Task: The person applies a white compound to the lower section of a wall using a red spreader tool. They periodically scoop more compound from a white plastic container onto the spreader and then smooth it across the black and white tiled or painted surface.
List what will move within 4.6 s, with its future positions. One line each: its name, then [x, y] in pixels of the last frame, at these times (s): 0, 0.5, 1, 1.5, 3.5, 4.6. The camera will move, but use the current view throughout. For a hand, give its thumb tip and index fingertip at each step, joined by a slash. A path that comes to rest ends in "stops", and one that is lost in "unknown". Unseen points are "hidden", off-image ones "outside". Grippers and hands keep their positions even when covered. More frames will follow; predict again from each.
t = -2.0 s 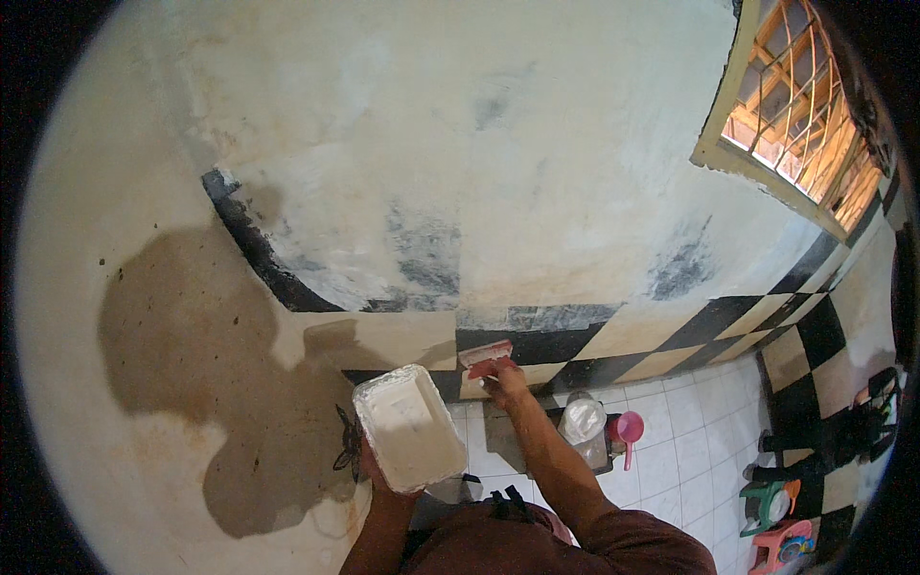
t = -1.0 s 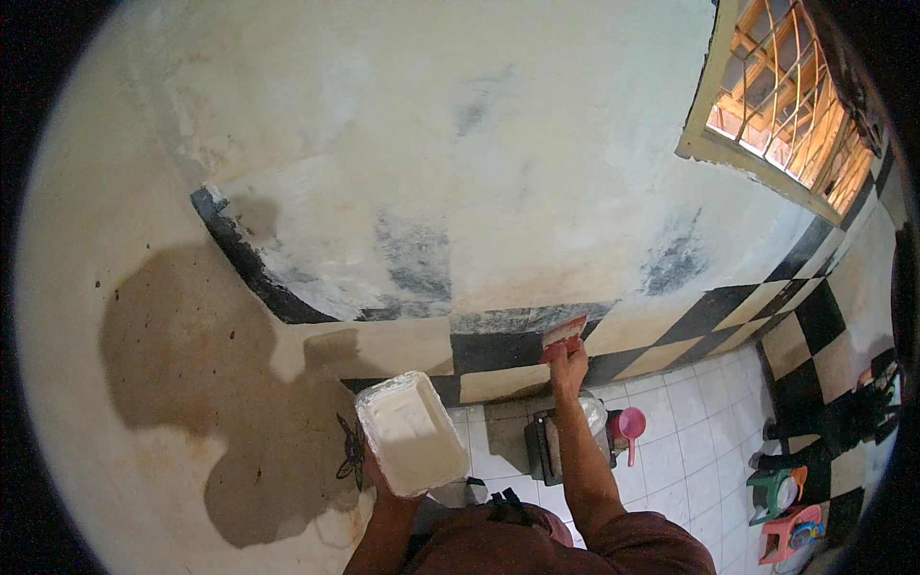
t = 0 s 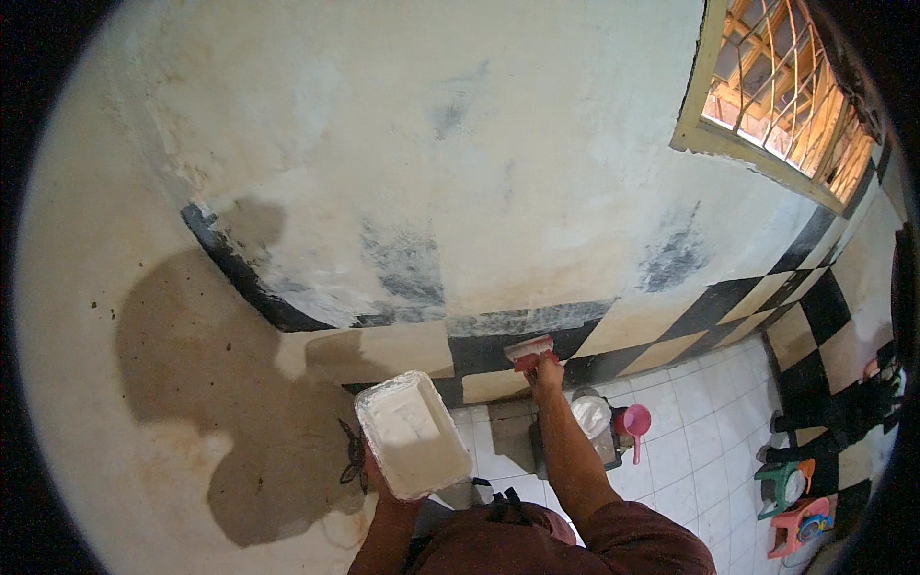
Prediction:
red plastic putty spreader: [530, 352] [547, 302] [508, 322] [513, 365] [575, 341] [588, 316]
right hand: [544, 349]/[539, 351] [564, 312]/[558, 313] [529, 310]/[520, 312] [522, 361]/[516, 360] [558, 351]/[558, 350] [563, 332]/[568, 331]

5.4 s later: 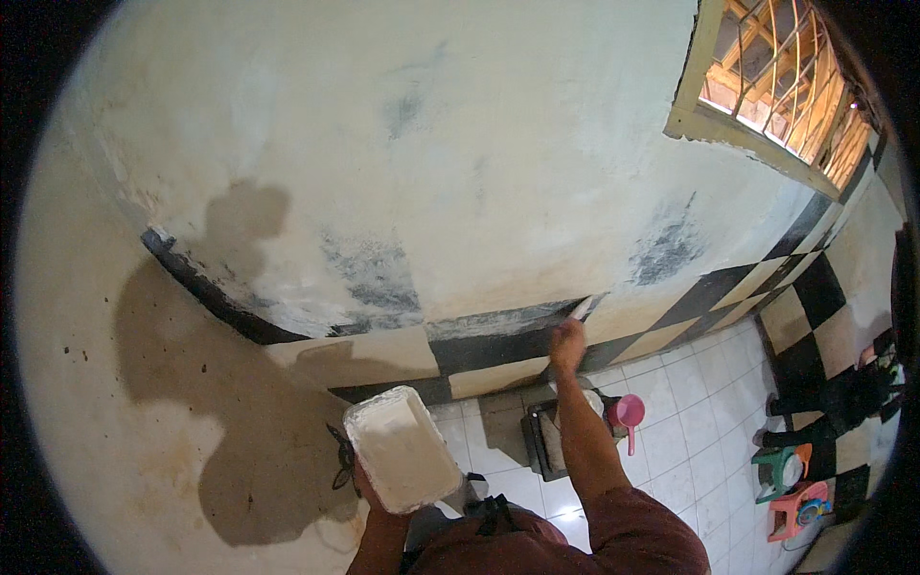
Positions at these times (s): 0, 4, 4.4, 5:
red plastic putty spreader: [578, 310] [422, 353] [470, 395] [447, 478]
white rectangular plastic tub of compound: hidden hidden [403, 465] [420, 477]
right hand: [549, 328]/[553, 327] [421, 374]/[428, 374] [491, 390]/[487, 385] [453, 471]/[460, 457]

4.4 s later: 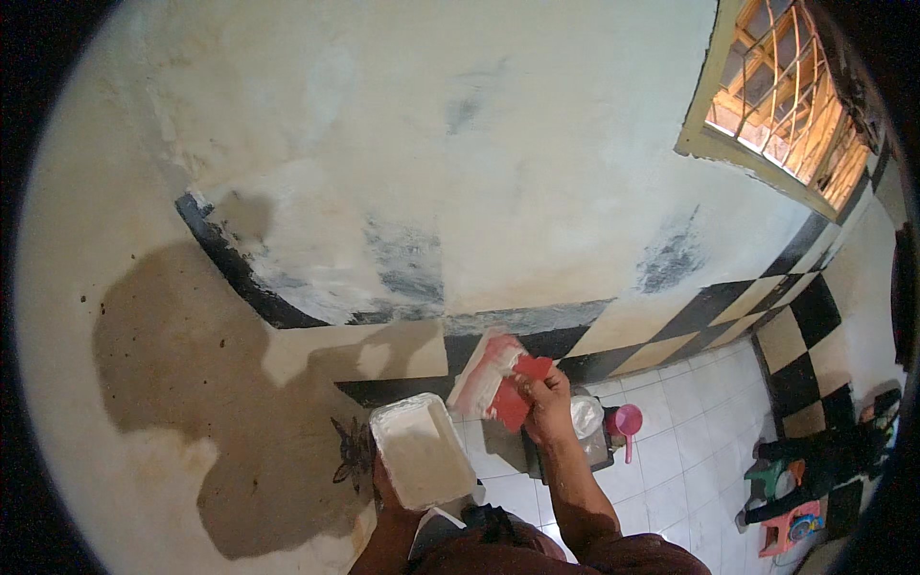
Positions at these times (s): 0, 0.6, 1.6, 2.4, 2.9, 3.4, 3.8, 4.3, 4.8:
red plastic putty spreader: [499, 379] [467, 464] [498, 444] [509, 428] [467, 379] [429, 356] [407, 337] [459, 332] [418, 353]
white rectangular plastic tub of compound: [421, 451] [436, 466] [465, 440] [473, 431] [423, 436] [385, 446] [370, 449] [363, 453] [364, 455]
left hand: [379, 450]/[404, 429] [401, 457]/[429, 442] [440, 428]/[474, 413] [441, 438]/[465, 415] [388, 435]/[409, 418] [352, 443]/[370, 425] [334, 447]/[357, 426] [328, 450]/[347, 430] [328, 456]/[351, 434]
right hand: [519, 376]/[515, 371] [474, 456]/[481, 444] [507, 442]/[507, 437] [529, 425]/[527, 415] [477, 385]/[474, 381] [435, 358]/[429, 357] [421, 327]/[415, 331] [438, 343]/[448, 345] [413, 369]/[418, 371]

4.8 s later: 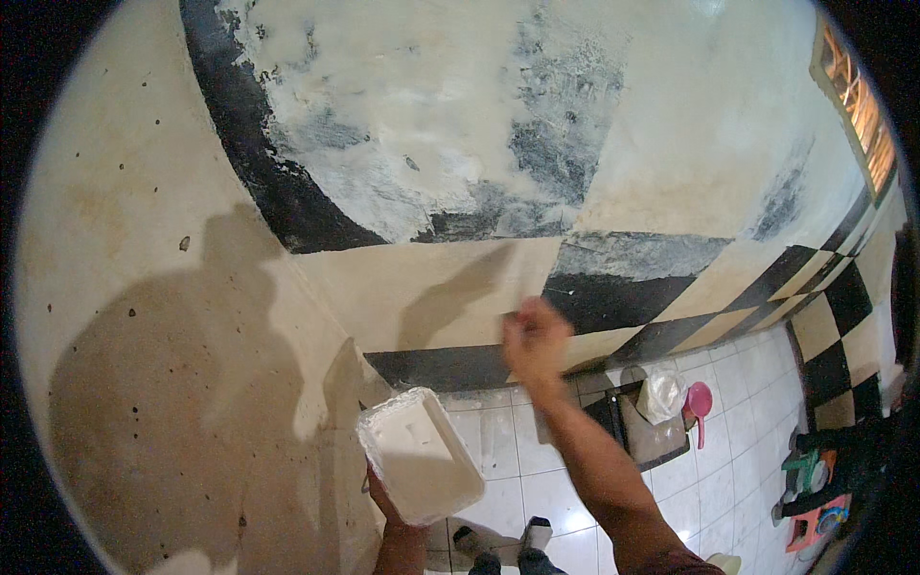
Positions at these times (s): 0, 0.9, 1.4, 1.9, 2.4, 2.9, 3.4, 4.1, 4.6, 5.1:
red plastic putty spreader: [520, 295] [483, 257] [506, 268] [479, 308] [486, 305] [507, 449] [506, 444] [530, 422] [510, 405] [474, 308]
white rectangular plastic tub of compound: [420, 456] [416, 469] [419, 468] [417, 470] [428, 457] [457, 450] [492, 440] [483, 427] [465, 428] [422, 448]
left hand: [365, 460]/[398, 425] [364, 475]/[394, 438] [362, 478]/[397, 441] [364, 477]/[416, 439] [375, 463]/[398, 434] [406, 451]/[437, 425] [450, 429]/[485, 408] [438, 420]/[472, 399] [415, 421]/[446, 393] [400, 443]/[402, 412]
right hand: [513, 318]/[520, 322] [473, 301]/[468, 296] [501, 322]/[497, 315] [467, 349]/[461, 339] [478, 339]/[472, 331] [510, 459]/[506, 455] [526, 437]/[527, 428] [558, 414]/[548, 402] [547, 410]/[535, 398] [494, 319]/[489, 321]

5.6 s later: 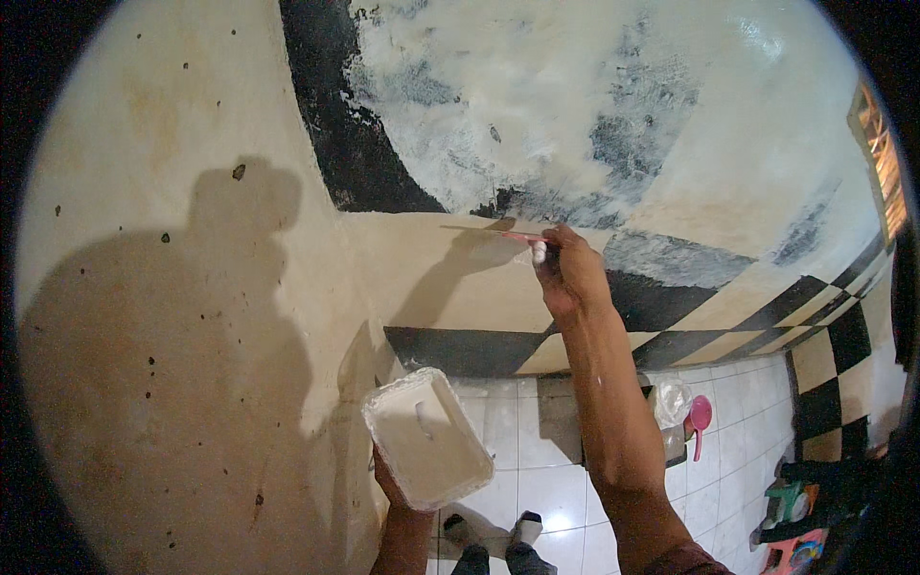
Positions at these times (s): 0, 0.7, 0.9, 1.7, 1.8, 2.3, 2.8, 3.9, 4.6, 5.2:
red plastic putty spreader: [515, 236] [442, 241] [512, 308] [463, 286] [519, 306] [428, 269] [653, 306] [509, 236] [552, 223] [519, 305]
white rectangular plastic tub of compound: [427, 438] [412, 449] [416, 451] [408, 459] [405, 461] [404, 461] [422, 459] [404, 462] [414, 462] [419, 457]
left hand: [375, 439]/[404, 406] [363, 451]/[387, 417] [403, 459]/[407, 424] [359, 470]/[399, 429] [352, 474]/[392, 429] [357, 467]/[386, 432] [373, 464]/[408, 431] [357, 472]/[396, 435] [362, 465]/[396, 434] [364, 459]/[402, 423]
right hand: [552, 228]/[545, 229] [467, 236]/[454, 234] [514, 313]/[504, 314] [454, 319]/[460, 325] [511, 317]/[509, 326] [423, 295]/[427, 294] [655, 315]/[650, 310] [479, 279]/[481, 259] [518, 237]/[536, 234] [500, 336]/[494, 319]

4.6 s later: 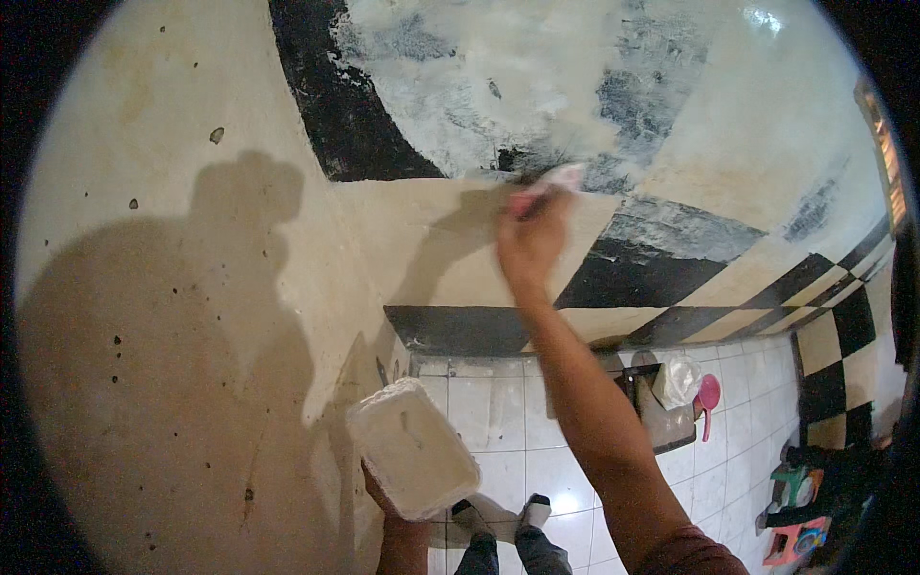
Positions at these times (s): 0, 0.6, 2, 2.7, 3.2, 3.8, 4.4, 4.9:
red plastic putty spreader: [545, 188] [515, 279] [492, 268] [511, 290] [484, 235] [575, 175] [613, 220] [615, 127]
white rectangular plastic tub of compound: [413, 448] [417, 443] [433, 438] [434, 438] [436, 434] [445, 432] stops
left hand: [359, 454]/[393, 420] [359, 448]/[398, 407] [377, 438]/[416, 407] [386, 442]/[416, 408] [383, 438]/[416, 401] [390, 436]/[421, 400] [402, 441]/[424, 408] [397, 442]/[428, 404]
right hand: [509, 204]/[529, 200] [496, 312]/[489, 294] [484, 314]/[470, 301] [502, 326]/[494, 312] [474, 265]/[464, 249] [549, 216]/[546, 201] [583, 233]/[592, 236] [584, 175]/[596, 176]

